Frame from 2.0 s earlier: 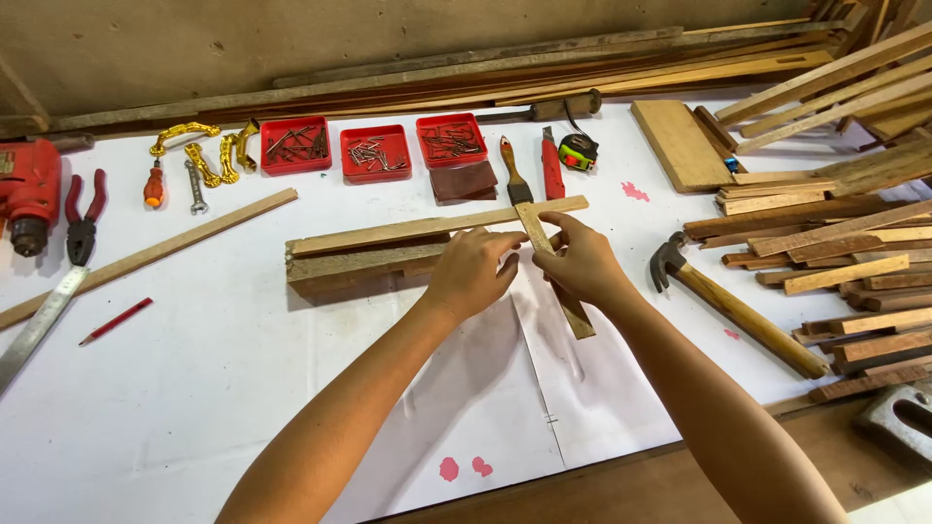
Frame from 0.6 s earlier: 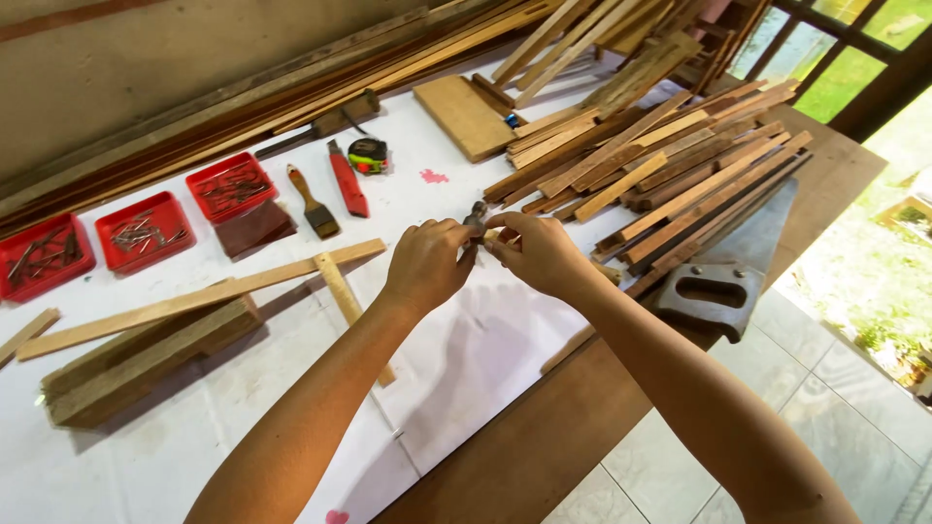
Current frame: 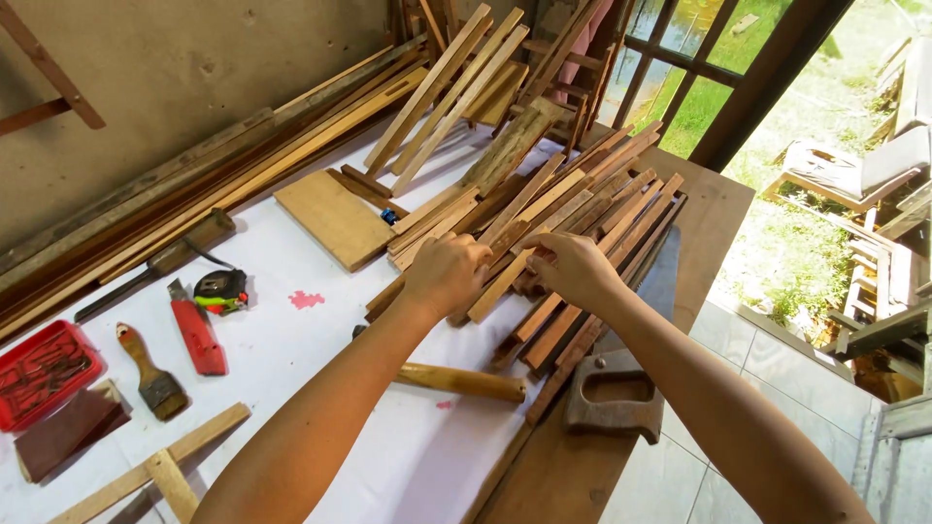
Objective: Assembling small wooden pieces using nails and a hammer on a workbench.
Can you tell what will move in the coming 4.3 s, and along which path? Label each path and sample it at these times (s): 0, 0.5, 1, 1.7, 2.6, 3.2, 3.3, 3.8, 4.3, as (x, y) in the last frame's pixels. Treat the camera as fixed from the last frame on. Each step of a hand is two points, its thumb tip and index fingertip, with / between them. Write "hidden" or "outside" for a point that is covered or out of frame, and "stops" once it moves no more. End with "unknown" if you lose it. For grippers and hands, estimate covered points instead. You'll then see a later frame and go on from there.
short brown wooden strip: (502, 284) (510, 270) (520, 241) (515, 238) (513, 249) (489, 281) (478, 290) (365, 396) outside
left hand: (486, 269)/(487, 258) (518, 282)/(499, 253) (501, 253)/(499, 246) (499, 261)/(495, 253) (498, 265)/(502, 242) (487, 296)/(482, 275) (472, 309)/(469, 285) (356, 433)/(357, 396) outside
right hand: (529, 262)/(526, 242) (527, 252)/(518, 239) (547, 238)/(526, 217) (543, 221)/(538, 203) (531, 225)/(532, 208) (505, 279)/(488, 266) (496, 295)/(475, 280) (365, 428)/(352, 400) outside

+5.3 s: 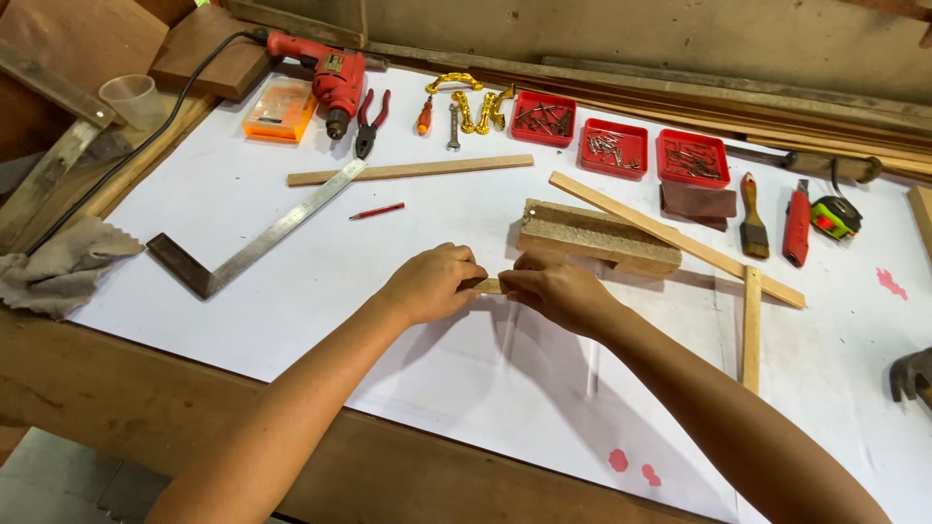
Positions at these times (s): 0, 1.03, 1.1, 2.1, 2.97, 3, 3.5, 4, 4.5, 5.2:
folded sandpaper: (698, 204) (698, 204) (698, 204) (688, 207) (719, 193) (718, 194) (621, 233) (505, 291) (459, 278) (498, 295)
left hand: (476, 295)/(482, 282) (624, 217)/(630, 202) (650, 211)/(658, 195) (682, 213)/(673, 192) (695, 219)/(720, 168) (695, 220)/(721, 169) (605, 267)/(616, 207) (499, 321)/(505, 273) (437, 310)/(462, 259) (484, 315)/(495, 265)
right hand: (509, 295)/(505, 286) (634, 229)/(630, 210) (660, 221)/(661, 199) (701, 201)/(700, 183) (709, 205)/(728, 161) (708, 207)/(727, 161) (613, 257)/(621, 199) (511, 319)/(497, 268) (476, 302)/(456, 256) (502, 318)/(504, 284)

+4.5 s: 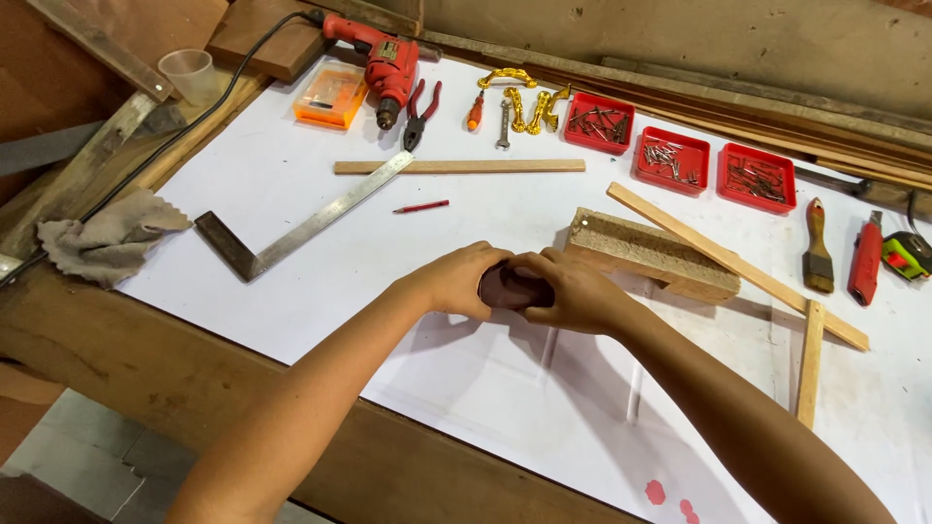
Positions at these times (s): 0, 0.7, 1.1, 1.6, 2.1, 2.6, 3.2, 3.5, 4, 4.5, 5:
short brown wooden strip: hidden hidden (643, 342) (672, 337) (726, 344) (666, 330) (660, 330) (643, 327) (726, 352) (631, 321) (686, 331)
folded sandpaper: (513, 287) (552, 306) (694, 334) (716, 347) (694, 333) (725, 334) (721, 339) (696, 341) (626, 323) (672, 332) (657, 326)
left hand: (487, 318)/(516, 267) (537, 329)/(551, 277) (621, 358)/(637, 320) (647, 340)/(657, 329) (655, 334)/(670, 326) (650, 327)/(668, 321) (649, 330)/(666, 322) (622, 323)/(637, 320) (598, 307)/(613, 304) (601, 307)/(607, 305) (602, 308)/(604, 304)
right hand: (530, 314)/(513, 264) (556, 334)/(561, 299) (689, 353)/(687, 322) (717, 378)/(688, 346) (684, 350)/(693, 342) (707, 358)/(722, 346) (714, 364)/(720, 354) (701, 363)/(696, 350) (639, 340)/(632, 324) (683, 359)/(671, 337) (668, 350)/(649, 329)

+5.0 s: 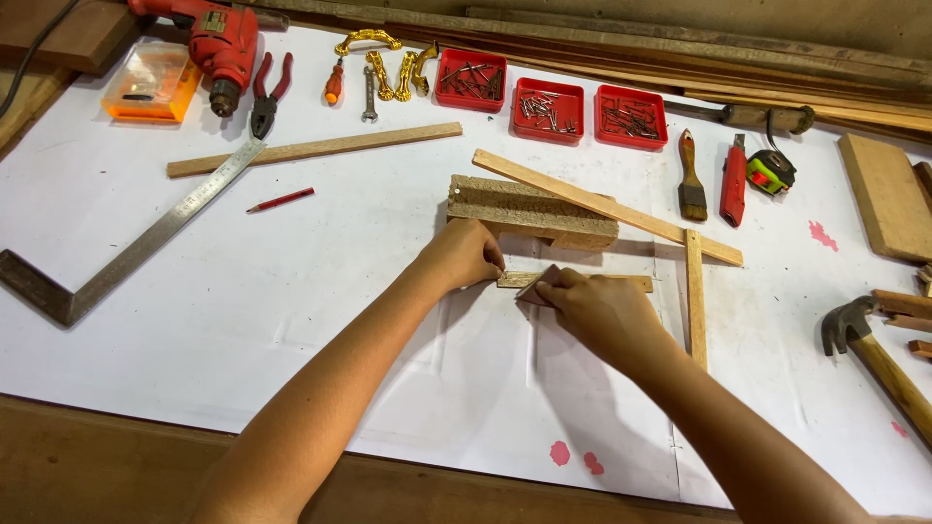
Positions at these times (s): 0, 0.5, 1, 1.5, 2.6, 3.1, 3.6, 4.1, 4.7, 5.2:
short brown wooden strip: (582, 281) (590, 280) (553, 280) (593, 292) (629, 299) (637, 299) (589, 296) (591, 294) (568, 292) (550, 291)
folded sandpaper: (539, 287) (496, 285) (580, 280) (615, 262) (585, 292) (586, 292) (625, 296) (612, 276) (620, 296) (578, 299)
left hand: (497, 274)/(499, 270) (493, 271)/(498, 266) (491, 274)/(500, 272) (543, 277)/(541, 278) (559, 303)/(554, 290) (560, 306)/(557, 291) (560, 306)/(553, 291) (591, 305)/(596, 262) (597, 290)/(600, 268) (496, 293)/(510, 276)
right hand: (558, 306)/(539, 289) (520, 298)/(521, 289) (590, 296)/(584, 287) (631, 278)/(615, 256) (587, 314)/(595, 305) (599, 317)/(595, 305) (616, 311)/(628, 311) (612, 286)/(619, 263) (621, 330)/(619, 282) (576, 323)/(582, 300)

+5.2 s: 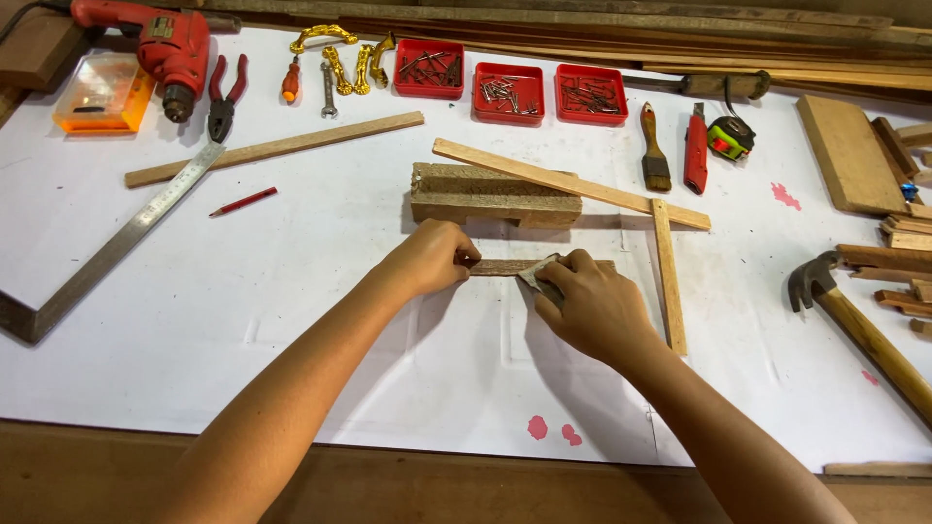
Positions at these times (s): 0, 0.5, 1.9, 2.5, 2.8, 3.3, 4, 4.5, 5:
short brown wooden strip: (513, 268) (476, 265) (526, 319) (474, 332) (481, 329) (481, 326) (483, 323) (511, 272) (491, 270)
folded sandpaper: (542, 274) (512, 267) (510, 277) (526, 274) (523, 268) (522, 267) (529, 257) (554, 263) (498, 267)
left hand: (464, 276)/(477, 259) (460, 270)/(470, 248) (464, 245)/(457, 243) (503, 315)/(487, 273) (503, 321)/(486, 282) (504, 321)/(484, 282) (511, 320)/(484, 286) (498, 281)/(504, 266) (475, 277)/(479, 265)
right hand: (541, 297)/(546, 275) (515, 289)/(514, 265) (511, 293)/(500, 272) (530, 303)/(515, 275) (530, 294)/(517, 273) (529, 291)/(515, 271) (534, 281)/(522, 260) (551, 283)/(548, 259) (489, 290)/(492, 269)

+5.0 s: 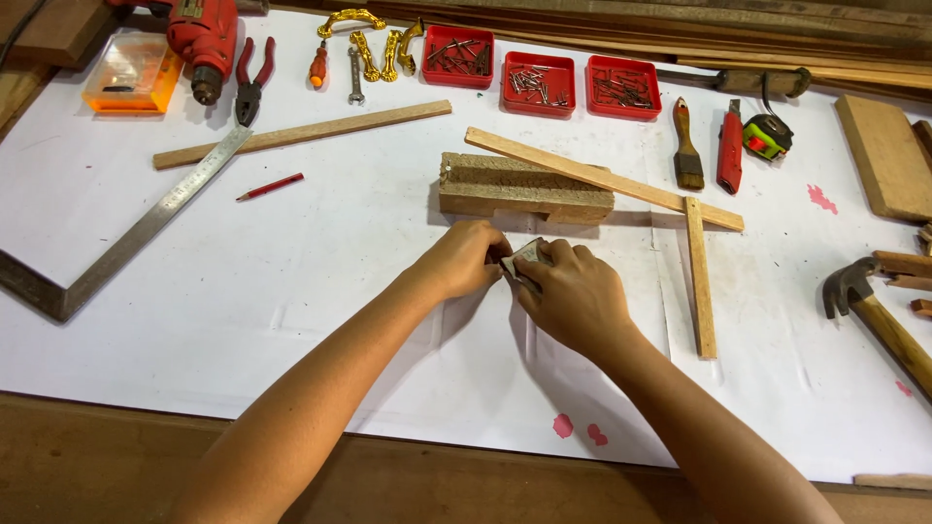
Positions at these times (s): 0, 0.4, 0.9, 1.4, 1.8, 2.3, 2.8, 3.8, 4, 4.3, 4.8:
short brown wooden strip: (520, 265) (504, 263) (483, 260) (447, 258) (557, 260) (477, 260) (521, 266) (521, 266) hidden hidden hidden
folded sandpaper: (526, 262) (538, 255) (527, 259) (476, 259) (458, 253) (527, 260) (555, 254) (860, 213) (870, 209) (856, 203) (840, 191)
left hand: (500, 271)/(503, 259) (493, 275)/(507, 256) (444, 268)/(457, 254) (433, 258)/(442, 240) (441, 267)/(446, 238) (430, 265)/(449, 253) (506, 247)/(512, 222) (806, 201)/(807, 174) (821, 200)/(833, 165) (812, 194)/(824, 170) (786, 180)/(808, 158)
right hand: (516, 285)/(519, 263) (532, 278)/(537, 262) (525, 279)/(530, 269) (481, 281)/(479, 264) (458, 279)/(462, 262) (529, 284)/(527, 265) (561, 277)/(559, 251) (881, 246)/(930, 192) (879, 242)/(914, 194) (864, 233)/(895, 192) (846, 215)/(872, 185)

